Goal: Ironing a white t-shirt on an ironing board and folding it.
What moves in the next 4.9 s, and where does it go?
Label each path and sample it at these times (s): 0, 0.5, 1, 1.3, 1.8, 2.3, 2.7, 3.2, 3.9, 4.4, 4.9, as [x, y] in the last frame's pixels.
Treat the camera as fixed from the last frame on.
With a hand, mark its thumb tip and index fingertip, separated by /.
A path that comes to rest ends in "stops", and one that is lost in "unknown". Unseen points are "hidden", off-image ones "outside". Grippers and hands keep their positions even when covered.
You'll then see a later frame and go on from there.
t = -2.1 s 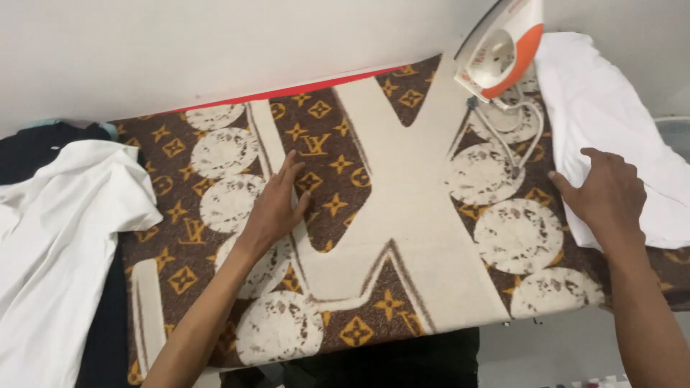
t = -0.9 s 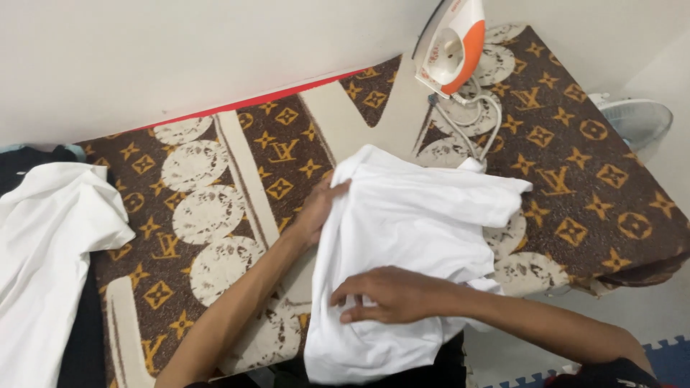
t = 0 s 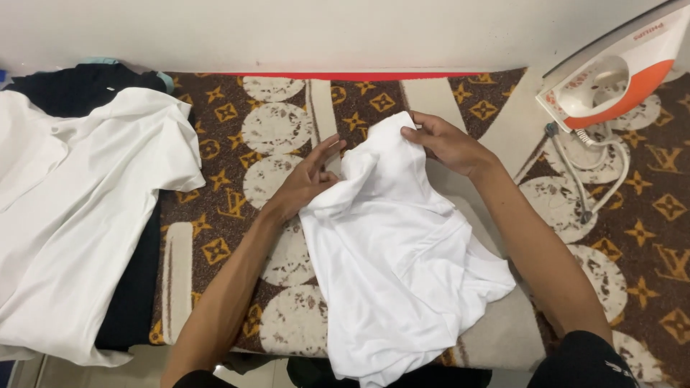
white t-shirt: [397, 253] [384, 218] [410, 200] [421, 205] [394, 223] [397, 219] [386, 200] [386, 202] [396, 209] [381, 191] [384, 185]
left hand: [342, 183]/[337, 136] [309, 152]/[313, 143] [269, 133]/[282, 142] [300, 151]/[306, 144] [288, 142]/[297, 146] [296, 206]/[305, 163] [270, 140]/[284, 135] [245, 164]/[235, 168] [283, 217]/[300, 212] [228, 176]/[219, 176] [233, 149]/[202, 136]
right hand: [401, 130]/[388, 123] [459, 95]/[460, 106] [519, 56]/[515, 63] [519, 53]/[523, 63] [450, 147]/[472, 115] [473, 115]/[492, 103] [490, 116]/[486, 106] [492, 118]/[491, 109] [438, 126]/[414, 110] [460, 72]/[463, 66] [503, 60]/[500, 57]

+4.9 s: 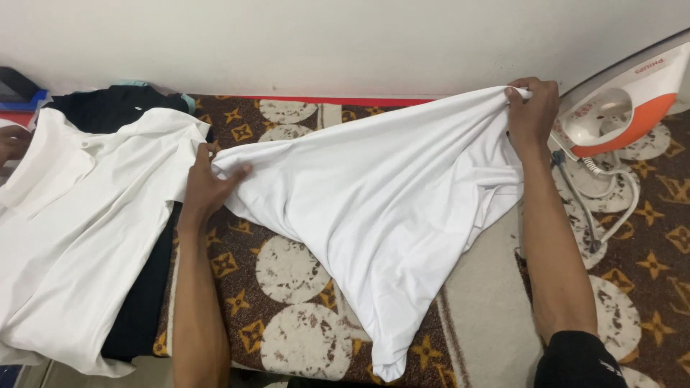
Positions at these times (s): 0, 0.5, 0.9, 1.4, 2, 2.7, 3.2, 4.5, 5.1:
white t-shirt: [394, 205] [391, 209] [383, 215] [392, 197] [389, 188] [380, 191] [395, 207] [381, 247] [378, 227]
left hand: [250, 166]/[222, 152] [236, 174]/[238, 172] [216, 151]/[208, 147] [261, 125]/[228, 86] [337, 244]/[328, 232] [280, 215]/[270, 199] [271, 221]/[279, 204] [265, 128]/[240, 107] [263, 82]/[253, 84]
right hand: [512, 88]/[510, 86] [506, 96]/[507, 96] [501, 104]/[506, 105] [484, 113]/[487, 90] [478, 157]/[507, 131] [521, 178]/[520, 177] [544, 241]/[547, 196] [446, 148]/[451, 127] [484, 113]/[494, 107]

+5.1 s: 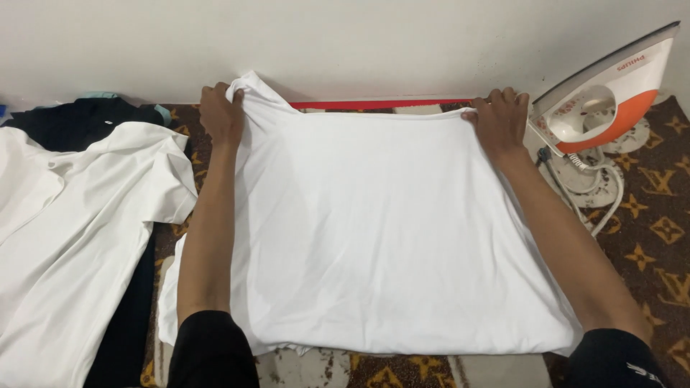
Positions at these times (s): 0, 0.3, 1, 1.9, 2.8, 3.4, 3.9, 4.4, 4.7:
white t-shirt: [367, 232] [364, 232] [368, 226] [367, 229] [368, 242] [366, 247] [372, 248] stops
left hand: [239, 91]/[229, 93] [260, 108]/[226, 94] [184, 309]/[179, 301] [129, 309]/[111, 288] [141, 337]/[141, 314] [135, 377]/[138, 339] [166, 276]/[161, 255] [261, 112]/[249, 103] [254, 99]/[246, 101]
right hand: [466, 114]/[477, 106] [461, 115]/[474, 100] [534, 297]/[569, 268] [598, 307]/[594, 281] [544, 298]/[548, 262] [546, 314]/[553, 268] [528, 208]/[528, 199] [489, 116]/[490, 113] [506, 101]/[499, 98]

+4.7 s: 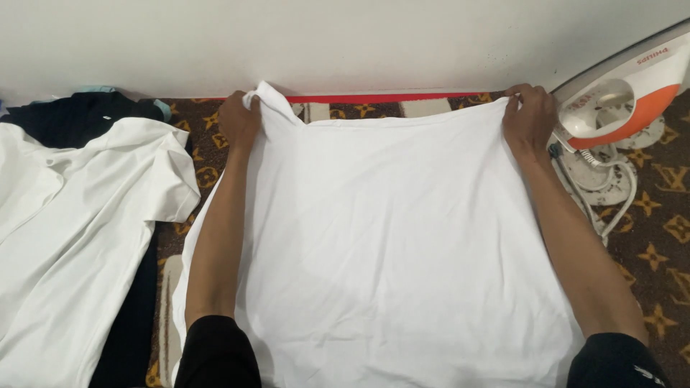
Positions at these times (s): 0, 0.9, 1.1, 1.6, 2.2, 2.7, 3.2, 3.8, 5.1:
white t-shirt: [377, 250] [368, 248] [369, 249] [369, 247] [369, 247] [371, 248] [368, 247] [366, 247] [361, 247]
white and orange iron: [620, 95] [620, 95] [620, 95] [620, 95] [620, 95] [620, 95] [620, 95] [620, 95] [595, 93]
left hand: [256, 95]/[247, 97] [244, 86]/[235, 77] [227, 74]/[218, 63] [300, 127]/[298, 110] [280, 119]/[256, 100] [241, 135]/[224, 121] [235, 141]/[219, 134] [227, 130]/[226, 126] [275, 144]/[260, 117]
right hand: [518, 98]/[511, 95] [510, 96]/[495, 86] [454, 119]/[463, 113] [457, 121]/[467, 115] [463, 133]/[476, 116] [466, 131]/[483, 114] [466, 129]/[485, 113] [469, 130]/[485, 107] [617, 109]/[637, 106]

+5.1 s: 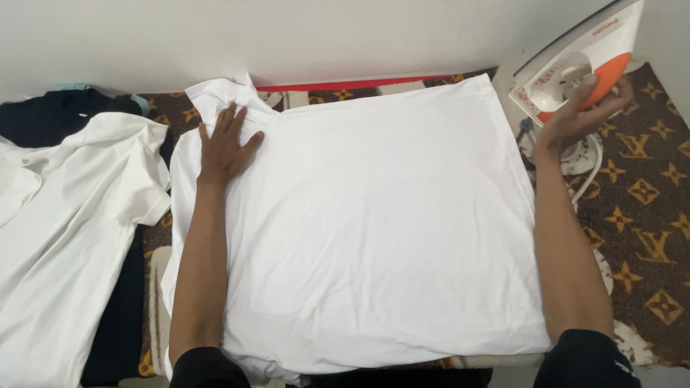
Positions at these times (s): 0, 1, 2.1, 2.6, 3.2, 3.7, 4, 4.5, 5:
white and orange iron: [575, 67] [435, 165] [383, 135] [339, 116] [343, 124] [449, 119] [484, 109] [489, 162] [487, 127]
left hand: [261, 134]/[244, 108] [258, 122]/[247, 109] [246, 125]/[245, 107] stops
right hand: [596, 79]/[616, 76] [412, 157]/[414, 138] [366, 135]/[361, 128] [313, 105]/[336, 106] [320, 117]/[327, 114] [428, 101]/[447, 108] [473, 85]/[493, 98] [480, 154]/[470, 144] [467, 113]/[486, 124]

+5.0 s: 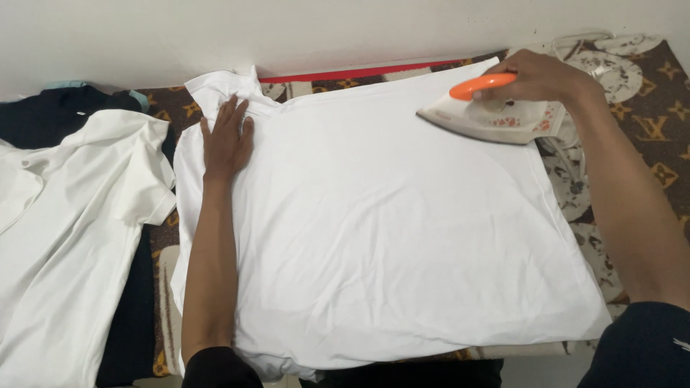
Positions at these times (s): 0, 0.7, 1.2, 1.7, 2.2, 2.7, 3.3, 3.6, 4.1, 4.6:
white and orange iron: [494, 111] [512, 154] [523, 248] [535, 196] [551, 317] [555, 261] [531, 257] [502, 290] [487, 222] [441, 302]
left hand: [249, 119]/[246, 101] [247, 117]/[244, 99] [245, 120]/[243, 101] [247, 123]/[238, 103] [238, 123]/[235, 106] [233, 157]/[225, 138] [198, 321]/[171, 305] [157, 328]/[165, 331] [195, 351]/[151, 334] [168, 355]/[163, 348]
right hand: [474, 98]/[493, 108] [501, 132]/[505, 126] [527, 264]/[531, 255] [518, 177]/[527, 157] [558, 354]/[555, 337] [545, 241]/[554, 234] [519, 232]/[537, 228] [510, 315]/[521, 304] [472, 196]/[490, 199] [446, 329]/[436, 297]

